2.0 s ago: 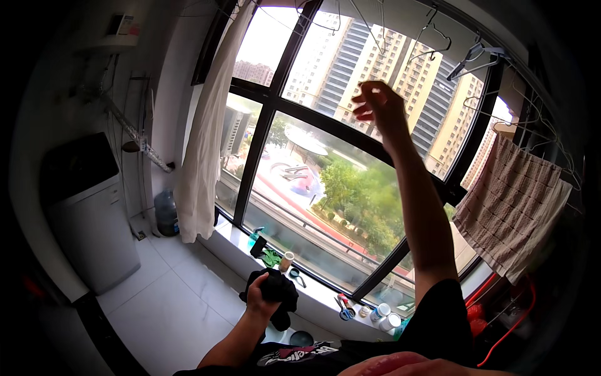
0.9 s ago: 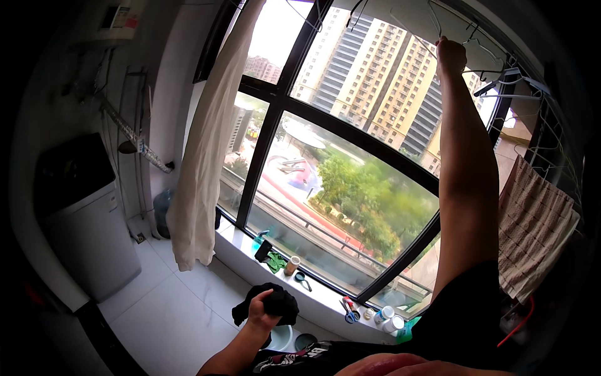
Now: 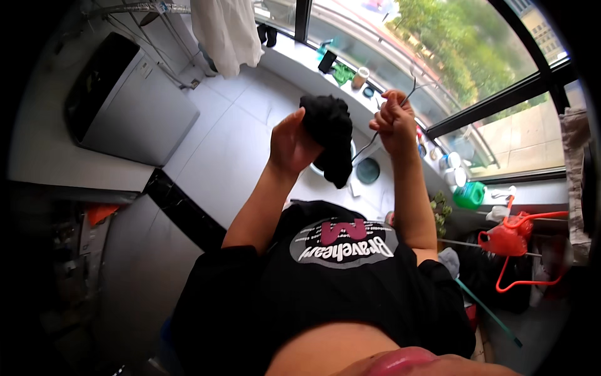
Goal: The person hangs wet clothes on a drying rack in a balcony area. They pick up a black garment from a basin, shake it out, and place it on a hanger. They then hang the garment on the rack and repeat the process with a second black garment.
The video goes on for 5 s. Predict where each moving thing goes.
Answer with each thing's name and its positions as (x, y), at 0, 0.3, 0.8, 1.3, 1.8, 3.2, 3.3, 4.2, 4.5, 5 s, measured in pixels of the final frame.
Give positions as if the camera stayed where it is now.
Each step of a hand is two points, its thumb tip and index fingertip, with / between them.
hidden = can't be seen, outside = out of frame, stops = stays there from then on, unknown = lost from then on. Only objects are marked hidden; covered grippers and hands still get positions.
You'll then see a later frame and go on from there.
black shirt: (330, 134) (337, 134) (341, 137) (343, 143) (353, 153) (331, 158) (330, 152) (329, 163) (339, 159) (329, 163)
metal wire hanger: (391, 116) (434, 151) (350, 102) (405, 130) (382, 146) (373, 160) (376, 151) (380, 161) (367, 142) (392, 162)
left hand: (302, 111)/(330, 103) (318, 109)/(340, 111) (348, 125)/(354, 119) (318, 129)/(311, 130) (342, 143)/(329, 137) (307, 112)/(314, 118) (313, 114)/(319, 119) (294, 153)/(295, 154) (327, 138)/(330, 136) (309, 147)/(306, 150)
right hand: (395, 92)/(385, 96) (374, 129)/(366, 112) (352, 133)/(352, 126) (401, 105)/(399, 110) (377, 107)/(376, 114) (356, 140)/(359, 136) (351, 143)/(356, 130) (354, 143)/(356, 128) (369, 149)/(369, 139) (378, 146)/(379, 141)

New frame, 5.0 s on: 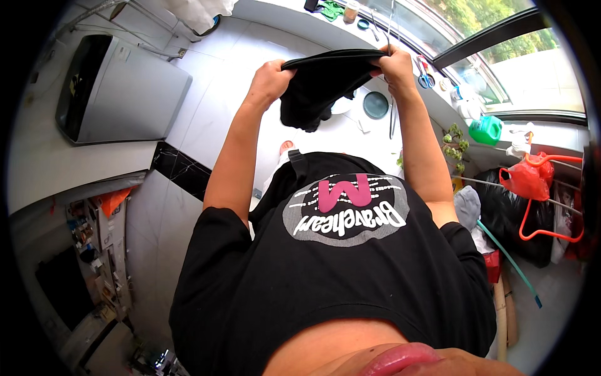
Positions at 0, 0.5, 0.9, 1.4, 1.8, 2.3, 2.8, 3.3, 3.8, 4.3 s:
black shirt: (320, 84) (316, 82) (310, 70) (330, 84) (322, 94) (332, 81) (263, 104) (261, 89) (296, 84) (337, 92)
metal wire hanger: (392, 73) (404, 74) (349, 100) (409, 55) (358, 71) (385, 65) (407, 70) (347, 90) (375, 96) hidden
left hand: (294, 69)/(292, 74) (311, 51)/(318, 46) (302, 36)/(304, 19) (334, 72)/(338, 46) (320, 100)/(310, 81) (307, 90)/(300, 82) (255, 66)/(256, 62) (249, 60)/(250, 54) (305, 68)/(308, 55) (404, 138)/(396, 116)
right hand: (373, 59)/(374, 54) (386, 67)/(383, 55) (345, 82)/(343, 65) (360, 78)/(368, 46) (340, 64)/(338, 64) (364, 48)/(363, 36) (375, 61)/(369, 61) (345, 95)/(337, 86) (335, 94)/(327, 90) (326, 92)/(320, 79)

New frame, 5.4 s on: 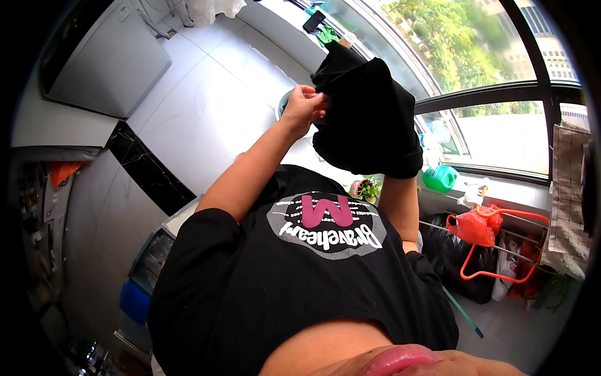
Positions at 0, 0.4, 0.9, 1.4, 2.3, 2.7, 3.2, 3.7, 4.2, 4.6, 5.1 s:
black shirt: (366, 113) (372, 109) (364, 116) (357, 124) (342, 123) (335, 127) (334, 125) (342, 130) (347, 128) (348, 131) (350, 136)
metal wire hanger: hidden hidden hidden hidden hidden hidden hidden hidden (356, 178) (358, 161) (326, 127)
left hand: (326, 96)/(315, 92) (346, 113)/(347, 106) (331, 106)/(320, 103) (310, 98)/(309, 96) (315, 104)/(327, 97) (321, 83)/(327, 86) (332, 89)/(332, 84) (307, 102)/(320, 94) (307, 101)/(304, 97) (287, 86)/(287, 89) (294, 80)/(316, 68)
right hand: (374, 113)/(382, 90) (374, 120)/(384, 96) (367, 121)/(379, 94) (362, 127)/(375, 96) (333, 126)/(341, 90) (321, 135)/(318, 97) (315, 127)/(313, 118) (326, 126)/(325, 119) (328, 125)/(331, 114) (330, 128)/(333, 105) (328, 144)/(342, 97)

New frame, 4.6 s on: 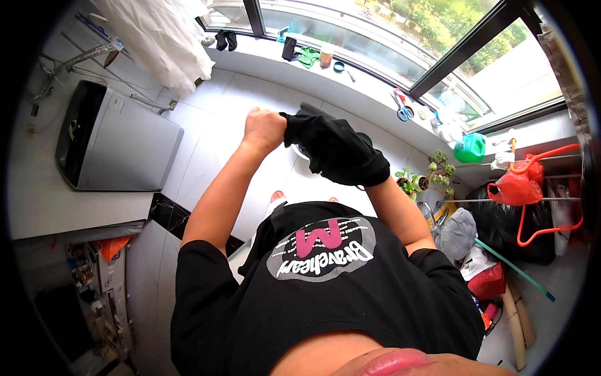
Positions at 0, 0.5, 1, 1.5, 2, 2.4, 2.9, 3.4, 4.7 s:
black shirt: (338, 147) (338, 152) (335, 153) (326, 148) (305, 139) (267, 139) (300, 162) (312, 143) (286, 156)
metal wire hanger: (351, 174) (312, 152) (278, 135) (239, 116) (222, 104) (252, 118) (293, 127) (327, 117) (329, 146)
left hand: (272, 126)/(274, 129) (274, 119)/(287, 101) (279, 127)/(281, 127) (233, 101)/(241, 95) (217, 93)/(224, 90) (242, 112)/(246, 112) (264, 110)/(261, 104) (281, 131)/(252, 123) (233, 132)/(221, 135)
right hand: (314, 153)/(306, 131) (313, 170)/(303, 125) (324, 170)/(313, 143) (330, 176)/(317, 152) (353, 154)/(347, 155) (326, 114)/(324, 103) (300, 129)/(299, 123) (339, 128)/(343, 128) (328, 142)/(341, 151)

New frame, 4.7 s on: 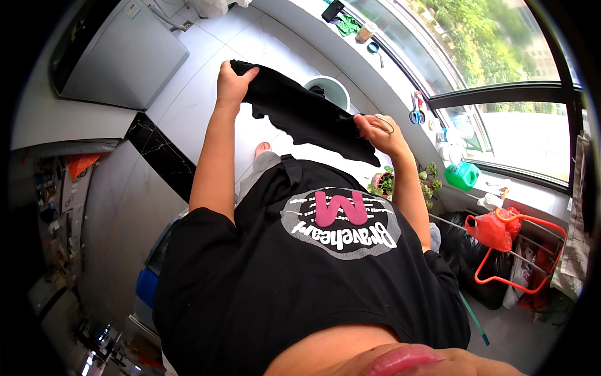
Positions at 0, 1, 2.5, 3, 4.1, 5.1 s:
black shirt: (306, 114) (299, 108) (312, 100) (302, 100) (310, 87) (320, 99)
metal wire hanger: (354, 120) (357, 114) (331, 78) (311, 71) (309, 53) (330, 58)
left hand: (257, 69)/(241, 67) (223, 61)/(223, 64) (291, 73)/(291, 65) (264, 62)/(269, 53) (267, 59)/(268, 51) (285, 53)/(286, 47)
right hand: (356, 117)/(362, 129) (352, 104)/(357, 111) (381, 122)/(383, 114) (359, 116)/(348, 115) (384, 101)/(393, 81) (380, 100)/(385, 98)

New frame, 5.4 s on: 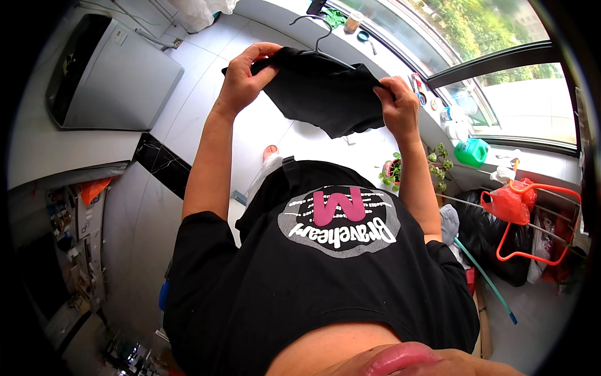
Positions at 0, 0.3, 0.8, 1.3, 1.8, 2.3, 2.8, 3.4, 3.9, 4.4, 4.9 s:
black shirt: (321, 92) (324, 98) (309, 119) (313, 122) (318, 110) (310, 121) (301, 127) (320, 117) (319, 109) stops
metal wire hanger: (317, 55) (311, 72) (301, 99) (299, 109) (303, 93) (293, 107) (278, 120) (298, 96) (305, 84) stops
left hand: (275, 66)/(281, 53) (283, 59)/(283, 72) (303, 88)/(298, 91) (309, 109)/(308, 108) (302, 83)/(304, 75) (312, 102)/(308, 103) (311, 64)/(301, 64) (281, 99)/(273, 96) (273, 81)/(271, 78) (286, 83)/(280, 81) (282, 84)/(280, 84)
right hand: (377, 88)/(382, 86) (373, 95)/(378, 92) (367, 108)/(373, 103) (364, 112)/(370, 107) (368, 107)/(375, 102) (361, 111)/(366, 107) (350, 120)/(356, 116) (360, 111)/(365, 107) stops

